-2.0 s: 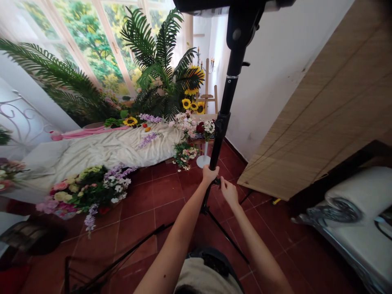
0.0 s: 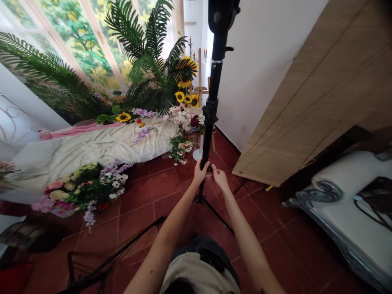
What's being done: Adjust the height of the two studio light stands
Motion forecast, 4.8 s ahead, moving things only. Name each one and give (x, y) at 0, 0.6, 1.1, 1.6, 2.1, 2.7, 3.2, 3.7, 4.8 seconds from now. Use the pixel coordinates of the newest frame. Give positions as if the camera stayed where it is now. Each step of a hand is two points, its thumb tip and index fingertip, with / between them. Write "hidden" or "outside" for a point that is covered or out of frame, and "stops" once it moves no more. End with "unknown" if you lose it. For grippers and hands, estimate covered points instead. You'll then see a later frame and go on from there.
black light stand with ZHEYU video light: (209, 127) (218, 120) hidden hidden hidden hidden hidden hidden hidden
black light stand with dome reflector lamp: (95, 278) (95, 278) (95, 278) hidden hidden hidden hidden hidden outside
left hand: (208, 163)/(206, 160) (140, 239)/(141, 242) outside outside outside outside outside outside outside
right hand: (212, 165)/(210, 173) (213, 171)/(210, 176) (123, 236)/(132, 236) outside outside outside outside outside outside

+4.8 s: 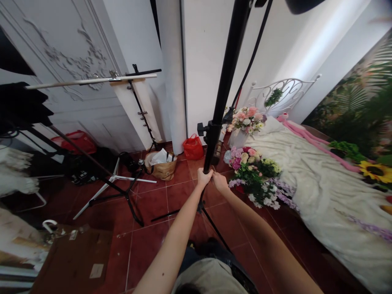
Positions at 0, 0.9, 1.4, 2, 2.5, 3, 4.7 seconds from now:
black light stand with dome reflector lamp: (212, 137) (213, 134) (209, 150) (209, 162) stops
left hand: (212, 170)/(209, 175) (212, 171)/(209, 174) (211, 182)/(208, 178) stops
right hand: (212, 178)/(209, 174) (201, 131)/(207, 128) (201, 154)/(205, 153) (202, 174)/(203, 171) (211, 196)/(215, 182) (210, 193)/(209, 184) (207, 171)/(208, 173)

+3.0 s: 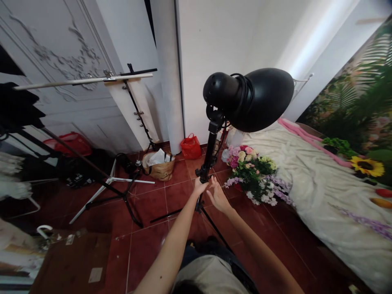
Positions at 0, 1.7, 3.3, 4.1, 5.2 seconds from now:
black light stand with dome reflector lamp: (208, 159) (205, 160) (202, 174) hidden hidden
left hand: (210, 183)/(207, 182) (210, 184)/(209, 180) (208, 183)/(207, 179) outside unknown
right hand: (209, 192)/(208, 184) (205, 170)/(206, 172) (207, 217)/(204, 216) unknown

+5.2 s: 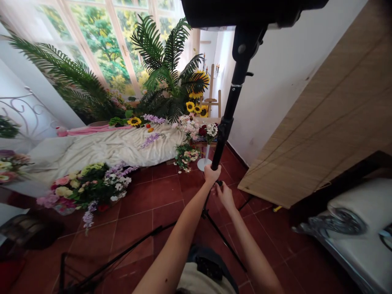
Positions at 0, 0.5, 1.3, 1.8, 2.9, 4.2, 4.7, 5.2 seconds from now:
black light stand with ZHEYU video light: (223, 137) (222, 138) (222, 138) (220, 143) (217, 159) stops

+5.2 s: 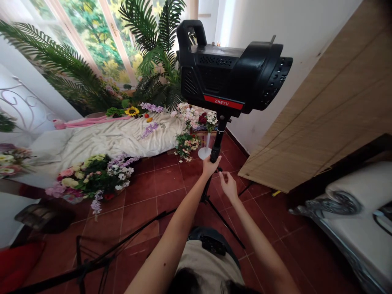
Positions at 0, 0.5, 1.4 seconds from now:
left hand: (221, 158)/(218, 162) (221, 157)/(218, 161) (212, 169)/(211, 164)

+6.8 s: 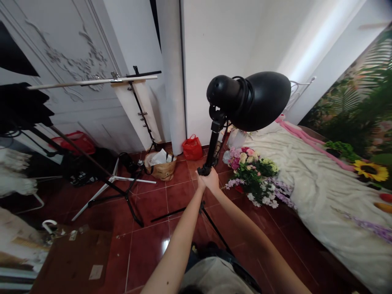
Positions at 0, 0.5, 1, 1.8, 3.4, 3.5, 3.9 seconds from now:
black light stand with dome reflector lamp: (210, 158) (210, 154) (215, 133) (213, 133) stops
right hand: (199, 175)/(202, 169) (200, 162)/(206, 158) (201, 134)/(211, 128) (215, 192)/(212, 183) unknown

